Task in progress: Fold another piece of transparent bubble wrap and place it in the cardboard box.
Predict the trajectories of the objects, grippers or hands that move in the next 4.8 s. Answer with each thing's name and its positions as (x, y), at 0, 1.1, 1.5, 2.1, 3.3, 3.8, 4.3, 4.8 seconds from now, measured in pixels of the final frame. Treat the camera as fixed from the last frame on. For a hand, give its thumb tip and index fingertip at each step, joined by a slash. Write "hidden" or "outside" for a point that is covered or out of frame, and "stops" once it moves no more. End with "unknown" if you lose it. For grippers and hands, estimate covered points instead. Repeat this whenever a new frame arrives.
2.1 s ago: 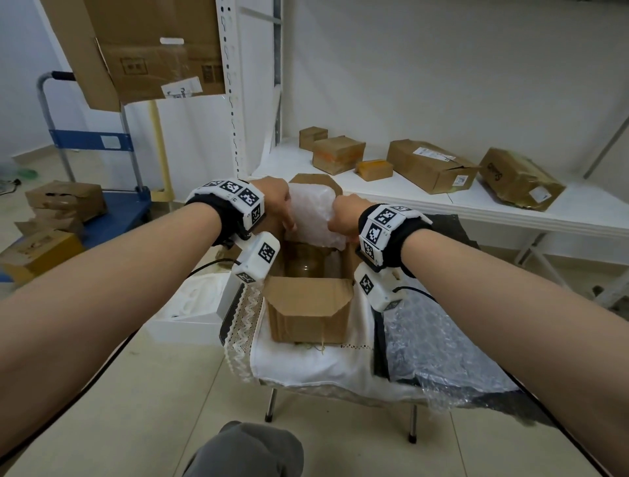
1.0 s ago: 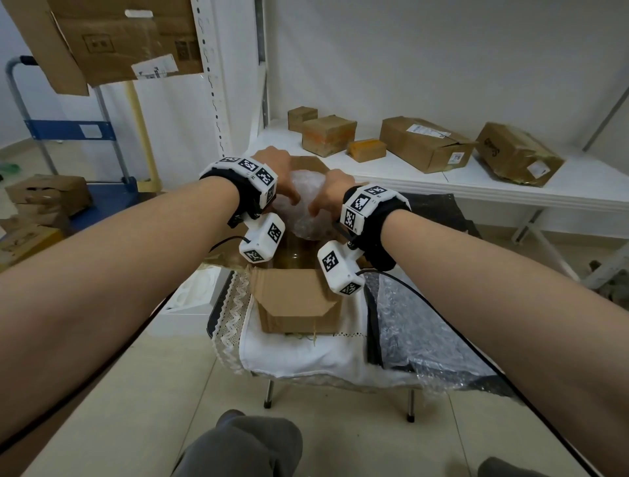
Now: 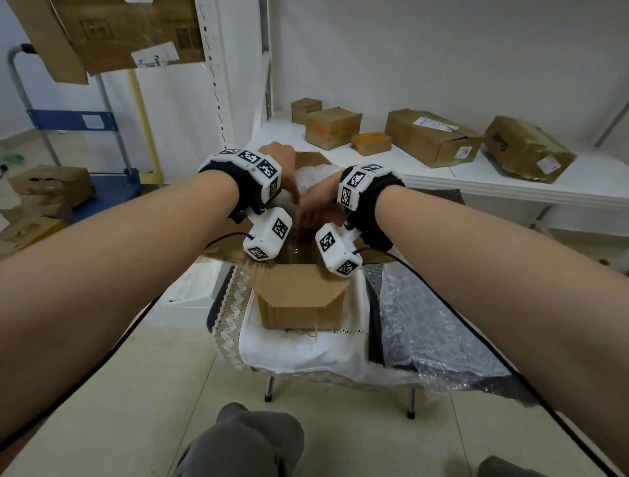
large-bubble clear bubble wrap sheet: (309, 185) (310, 214) (314, 217) (311, 222) (325, 233) stops
large-bubble clear bubble wrap sheet: (435, 320) (435, 320) (435, 320) (435, 320) (435, 320) (435, 320) (435, 320) (458, 290)
left hand: (305, 203)/(287, 187) (288, 219)/(291, 201) (287, 221)/(301, 224) (289, 233)/(306, 212) (366, 197)/(365, 205) (450, 278)/(447, 276) (427, 370)/(439, 325) (422, 295)/(421, 302)
right hand: (298, 228)/(307, 230) (317, 211)/(318, 203) (347, 235)/(342, 220) (335, 239)/(326, 223) (371, 184)/(374, 189) (459, 266)/(456, 261) (486, 333)/(489, 326) (528, 313)/(509, 311)

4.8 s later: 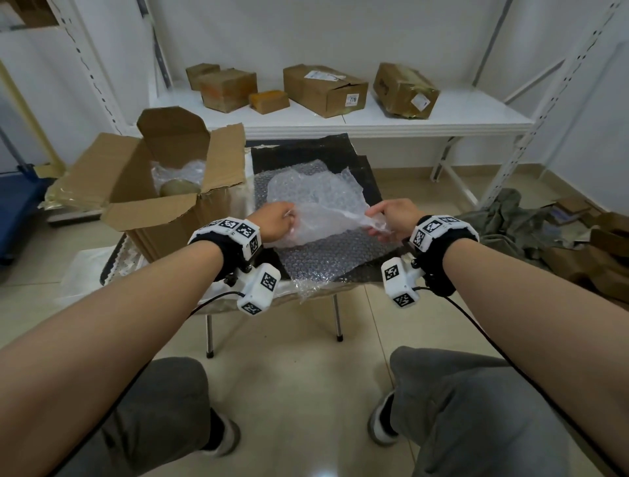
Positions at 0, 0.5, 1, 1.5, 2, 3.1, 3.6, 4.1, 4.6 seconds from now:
large-bubble clear bubble wrap sheet: (320, 208) (322, 216) (317, 216) (322, 215) (321, 205) (336, 199) (342, 196) (343, 190) (345, 191)
left hand: (290, 217)/(293, 224) (288, 218)/(284, 219) (276, 231)/(280, 223) (287, 233)/(308, 211) (322, 229)/(322, 220) (342, 204)/(333, 209) (342, 213)/(343, 205) (342, 207)/(335, 198) (347, 198)/(347, 207)
right hand: (376, 216)/(367, 219) (359, 232)/(370, 233) (360, 224)/(372, 232) (360, 221)/(364, 223) (363, 203)/(364, 215) (334, 204)/(340, 190) (338, 188)/(342, 193) (348, 186)/(346, 188) (350, 186)/(325, 205)

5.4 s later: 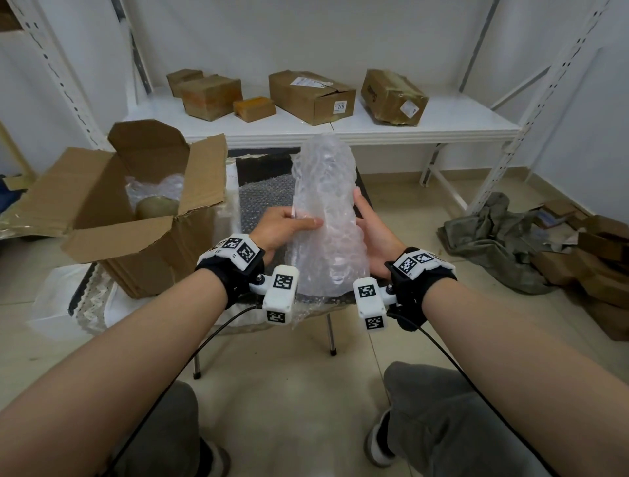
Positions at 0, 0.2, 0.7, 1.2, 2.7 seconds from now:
large-bubble clear bubble wrap sheet: (327, 216) (325, 221) (327, 202) (330, 226) (174, 146)
left hand: (319, 225)/(315, 221) (317, 232)/(315, 223) (297, 220)/(293, 196) (307, 182)/(325, 204) (151, 149)/(89, 93)
right hand: (351, 192)/(317, 215) (326, 215)/(313, 222) (347, 221)/(333, 208) (343, 218)/(341, 213) (186, 154)/(205, 117)

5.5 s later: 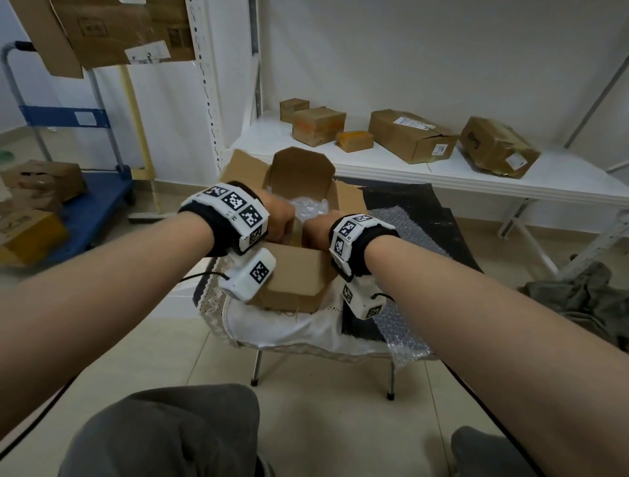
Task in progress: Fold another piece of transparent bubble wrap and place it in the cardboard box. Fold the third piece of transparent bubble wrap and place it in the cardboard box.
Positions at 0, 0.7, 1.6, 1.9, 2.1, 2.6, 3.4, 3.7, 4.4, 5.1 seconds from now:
small-bubble clear bubble wrap sheet: (405, 280) (405, 280) (405, 280) (405, 280) (405, 280) (402, 276) (403, 280) (406, 283) (425, 270) (432, 263)
left hand: (276, 235)/(279, 236) (260, 238)/(256, 241) (394, 220)/(390, 197) (424, 263)/(430, 255) (420, 293)/(418, 282) (401, 292)/(368, 262) (363, 273)/(388, 276) (375, 295)/(383, 282) (392, 289)/(388, 288) (377, 265)/(386, 252)
right hand: (309, 253)/(306, 239) (300, 244)/(293, 247) (405, 197)/(395, 199) (447, 237)/(444, 241) (444, 264)/(441, 269) (432, 291)/(441, 278) (458, 280)/(444, 275) (463, 284)/(453, 282) (497, 291)/(485, 274) (473, 283)/(477, 278)

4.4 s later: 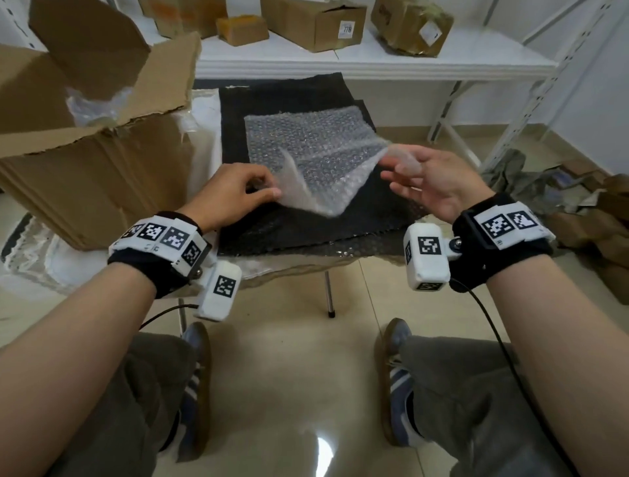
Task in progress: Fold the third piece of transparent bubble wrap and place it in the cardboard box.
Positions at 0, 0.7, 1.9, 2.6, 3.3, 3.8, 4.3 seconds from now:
small-bubble clear bubble wrap sheet: (314, 157) (317, 140) (308, 147) (307, 132) (303, 154) (310, 150) (297, 122)
left hand: (281, 191)/(278, 191) (254, 162)/(257, 140) (266, 166)/(236, 142) (251, 143)/(254, 137) (250, 126)/(249, 126) (249, 152)/(250, 145) (196, 109)/(216, 111)
right hand: (400, 168)/(387, 152) (375, 165)/(377, 157) (372, 146)/(368, 150) (372, 141)/(367, 140) (377, 140)/(379, 115) (365, 150)/(365, 141) (403, 117)/(370, 131)

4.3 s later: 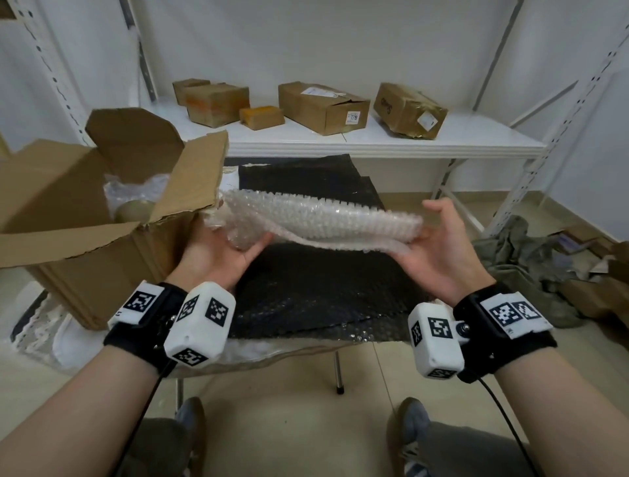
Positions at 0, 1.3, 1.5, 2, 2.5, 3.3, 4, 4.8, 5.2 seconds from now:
small-bubble clear bubble wrap sheet: (316, 222) (331, 257) (335, 253) (336, 245) (335, 243) (332, 255) (356, 232) (220, 71) (133, 137)
left hand: (221, 198)/(238, 196) (336, 260)/(337, 251) (333, 253)/(334, 247) (323, 252)/(326, 233) (312, 241)/(330, 233) (327, 257)/(322, 232) (331, 236)/(339, 236) (124, 81)/(148, 112) (87, 176)/(98, 187)
right hand: (413, 209)/(381, 218) (344, 245)/(340, 249) (338, 252)/(337, 245) (346, 252)/(343, 238) (355, 259)/(333, 232) (348, 239)/(346, 223) (361, 241)/(361, 226) (223, 81)/(251, 79) (114, 133)/(169, 113)

